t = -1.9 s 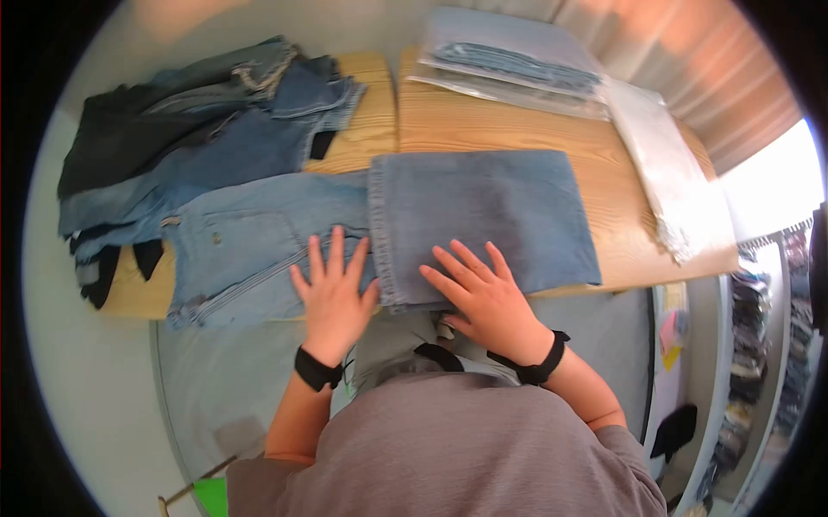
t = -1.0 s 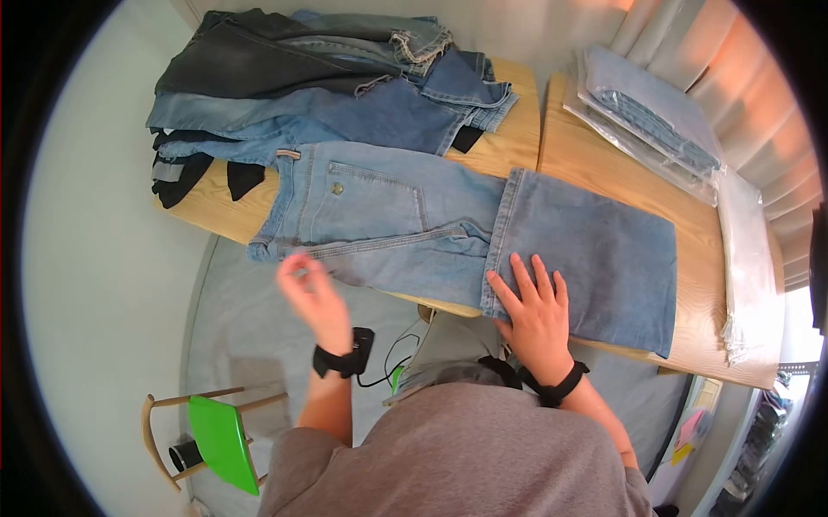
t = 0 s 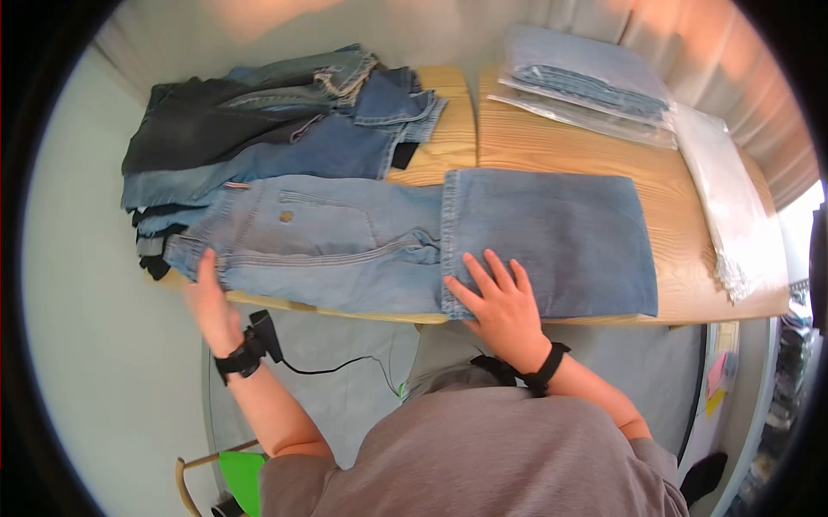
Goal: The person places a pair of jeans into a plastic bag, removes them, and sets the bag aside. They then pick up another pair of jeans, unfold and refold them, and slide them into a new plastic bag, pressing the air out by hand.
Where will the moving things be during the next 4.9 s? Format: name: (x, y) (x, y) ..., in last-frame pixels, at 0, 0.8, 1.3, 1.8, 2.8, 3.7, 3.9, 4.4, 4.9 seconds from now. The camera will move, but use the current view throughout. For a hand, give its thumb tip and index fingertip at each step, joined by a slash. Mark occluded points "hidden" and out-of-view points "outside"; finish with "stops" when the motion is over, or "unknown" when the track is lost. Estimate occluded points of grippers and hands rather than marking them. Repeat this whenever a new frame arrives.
light blue jeans: (420, 246) (552, 231) (552, 235) (566, 226) (582, 247) (605, 254) (604, 255) (606, 257) (619, 261)
clear plastic zip bag: hidden hidden hidden hidden hidden (740, 207) (740, 207) (759, 207) (698, 294)
left hand: (211, 250)/(212, 245) (472, 314)/(474, 247) (464, 300)/(462, 247) (463, 299)/(448, 245) (466, 289)/(486, 246) (508, 298)/(537, 257) (507, 297)/(537, 257) (512, 303)/(537, 254) (664, 222)/(659, 204)
right hand: (471, 318)/(452, 282) (491, 326)/(491, 307) (644, 241)/(653, 252) (689, 193)/(672, 186) (668, 275)/(667, 246) (724, 283)/(727, 277) (731, 283)/(729, 286) (798, 247)/(797, 251) (607, 352)/(618, 350)

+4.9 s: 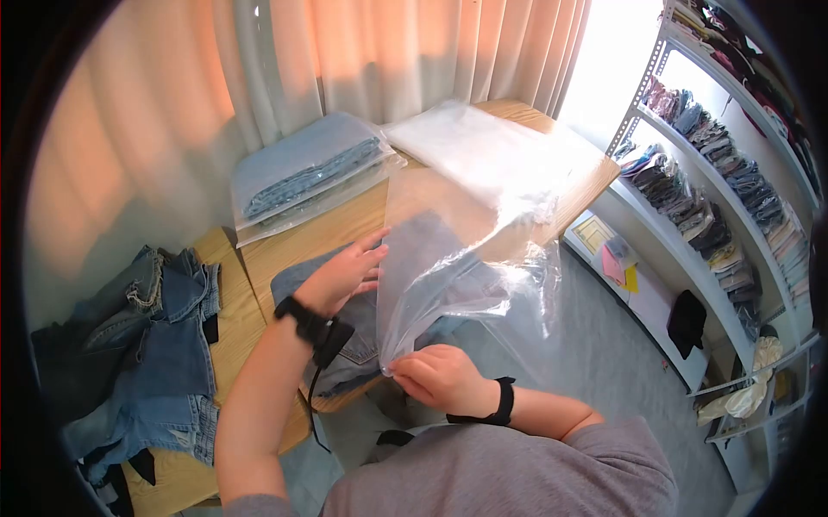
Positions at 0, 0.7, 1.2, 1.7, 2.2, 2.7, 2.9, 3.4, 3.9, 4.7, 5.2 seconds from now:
light blue jeans: (382, 300) (382, 300) (382, 300) (375, 300) (429, 317) (480, 302) (547, 271) (556, 277) (511, 288) (380, 334) (371, 352)
clear plastic zip bag: (466, 265) (351, 220) (281, 277) (281, 277) (287, 286) (285, 287) (282, 292) (283, 293) (280, 295) (246, 290) (254, 270)
left hand: (383, 249)/(383, 233) (252, 195)/(244, 143) (177, 303)/(166, 285) (324, 386)/(321, 348) (405, 415)/(413, 379) (311, 394)/(305, 378) (308, 387)/(303, 381) (303, 386)/(303, 386) (302, 378)/(304, 376) (300, 347)/(302, 332) (288, 345)/(287, 344)
right hand: (400, 377)/(405, 369) (385, 389)/(368, 369) (442, 336)/(419, 352) (429, 307)/(424, 314) (506, 308)/(486, 301) (545, 288)/(530, 279) (612, 274)/(594, 260) (642, 280)/(616, 261) (591, 288)/(566, 262) (456, 317)/(419, 297) (395, 293)/(386, 297)

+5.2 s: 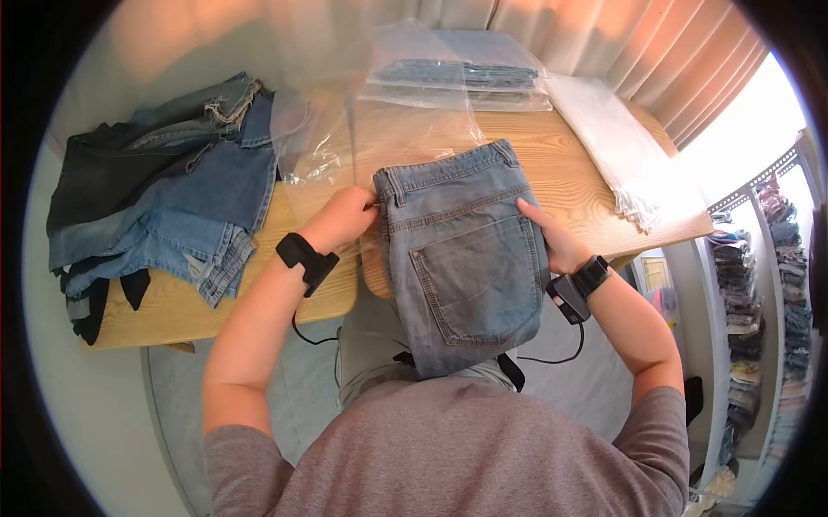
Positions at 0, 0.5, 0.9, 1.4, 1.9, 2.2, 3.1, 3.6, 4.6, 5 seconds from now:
light blue jeans: (462, 256) (447, 257) (443, 261) (445, 256) (461, 237) (438, 248) (471, 248) (467, 278) (448, 240) (476, 226)
clear plastic zip bag: (375, 123) (388, 111) (388, 121) (403, 114) (411, 137) (405, 137) (442, 166) (446, 177) (432, 161) (457, 167)
left hand: (374, 211)/(372, 210) (354, 169)/(368, 164) (372, 181)/(397, 173) (337, 221)/(370, 181) (354, 267)/(364, 253) (353, 266)/(379, 234) (367, 292)/(363, 262) (367, 296)/(369, 276) (356, 297)/(361, 284) (382, 310)/(387, 289)
right hand: (518, 210)/(500, 211) (497, 237)/(489, 208) (487, 243)/(480, 207) (489, 222)/(475, 213) (520, 193)/(500, 196) (490, 198)/(475, 207) (539, 229)/(531, 216) (507, 316)/(497, 293) (494, 237)/(481, 238) (525, 208)/(518, 205)

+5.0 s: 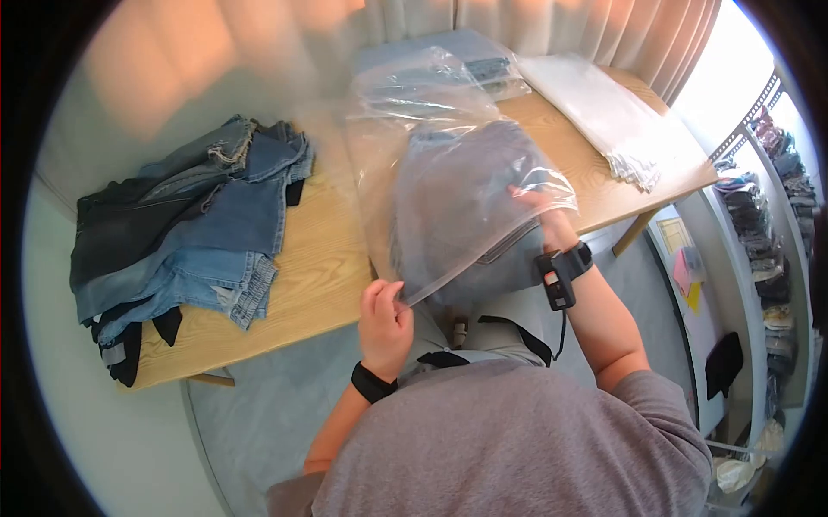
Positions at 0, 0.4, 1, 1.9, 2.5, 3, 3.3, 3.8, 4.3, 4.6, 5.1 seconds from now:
light blue jeans: (472, 213) (528, 228) (524, 205) (498, 177) (485, 167) (469, 162) (472, 162) (473, 162) (449, 162) stops
clear plastic zip bag: (440, 162) (520, 172) (530, 170) (513, 195) (519, 200) (514, 195) (510, 201) (499, 199) (445, 190) (427, 175) (419, 187)
left hand: (397, 304)/(397, 283) (431, 268)/(431, 256) (449, 276)/(445, 260) (467, 351)/(482, 341) (454, 367)/(491, 359) (445, 357)/(479, 349) (441, 363)/(466, 363) (452, 344)/(489, 327) (430, 349)/(471, 333) (407, 336)/(436, 303) (409, 373)/(442, 362)
right hand: (513, 187)/(508, 186) (579, 247)/(567, 244) (558, 210)/(545, 209) (499, 189)/(481, 192) (512, 155)/(487, 153) (543, 144)/(545, 139) (552, 141)/(557, 135) (480, 192)/(482, 168) (394, 168)/(381, 154) (390, 129)/(378, 127) (354, 146)/(361, 134)

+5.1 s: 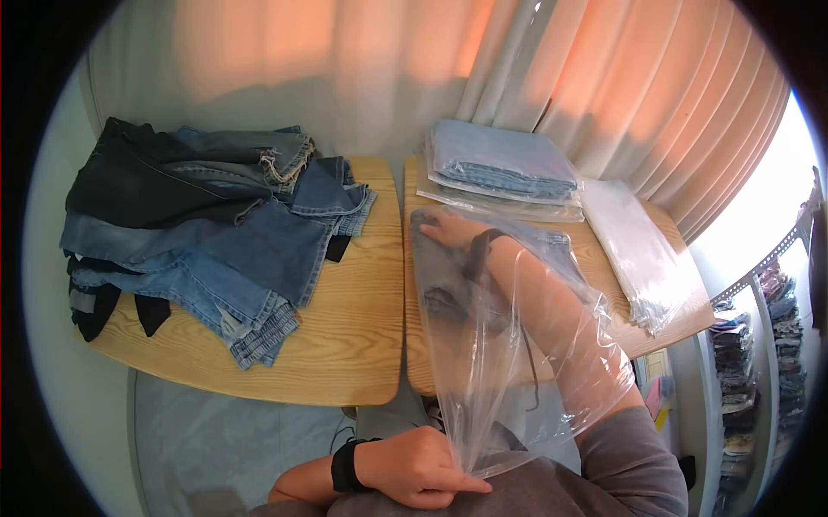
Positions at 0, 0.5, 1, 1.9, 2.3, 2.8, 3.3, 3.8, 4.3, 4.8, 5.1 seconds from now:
light blue jeans: (492, 261) (491, 283) (490, 270) (490, 270) (493, 278) (517, 277) (533, 293) (508, 310) (516, 315) stops
clear plastic zip bag: (511, 330) (512, 347) (523, 359) (520, 377) (514, 366) (542, 333) (585, 319) (519, 340) (526, 375) (519, 373) (508, 363)
left hand: (457, 490)/(497, 488) (443, 479)/(488, 475) (430, 493)/(457, 486) (402, 438)/(396, 454) (414, 319)/(414, 335) (431, 278)/(434, 301) (451, 228)/(484, 259) (409, 380)/(414, 373) (385, 387)/(402, 359) (402, 410)/(437, 387) (414, 379)/(419, 372)
right hand: (421, 229)/(426, 215) (451, 343)/(446, 299) (485, 399)/(469, 368) (604, 451)/(599, 437) (604, 341)/(596, 345) (626, 317)/(616, 322) (689, 300)/(667, 295) (592, 402)/(582, 401) (619, 421)/(609, 391) (583, 405)/(596, 381) (587, 385)/(580, 384)

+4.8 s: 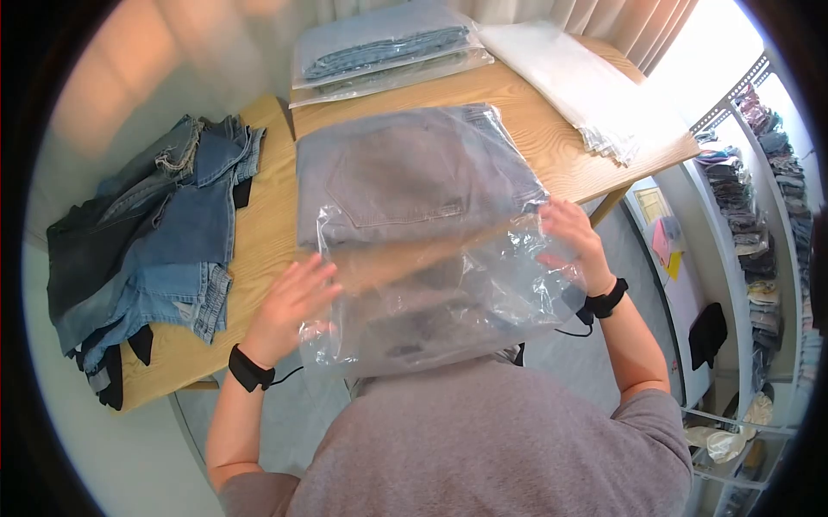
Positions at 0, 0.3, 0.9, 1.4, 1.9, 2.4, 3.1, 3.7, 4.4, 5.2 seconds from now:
light blue jeans: (414, 178) (413, 180) (409, 152) (420, 171) (437, 176) (415, 175) (406, 173) (404, 163) (394, 159) (392, 160)
clear plastic zip bag: (430, 239) (423, 231) (414, 178) (420, 170) (435, 180) (417, 177) (407, 176) (406, 180) (395, 160) (393, 160)
left hand: (321, 321)/(338, 285) (319, 284)/(333, 275) (276, 201)/(296, 213) (261, 214)/(279, 231) (271, 240)/(285, 253) (286, 226)/(297, 245) (294, 146)/(290, 141) (289, 144)/(286, 146) (368, 247)/(384, 194) (372, 215)/(389, 163)
right hand: (541, 259)/(542, 224) (543, 233)/(536, 234) (572, 161)/(560, 171) (570, 187)/(554, 190) (577, 199)/(569, 205) (545, 160)/(544, 178) (522, 147)/(524, 166) (461, 218)/(450, 193) (452, 205)/(434, 172) (443, 203)/(417, 172)

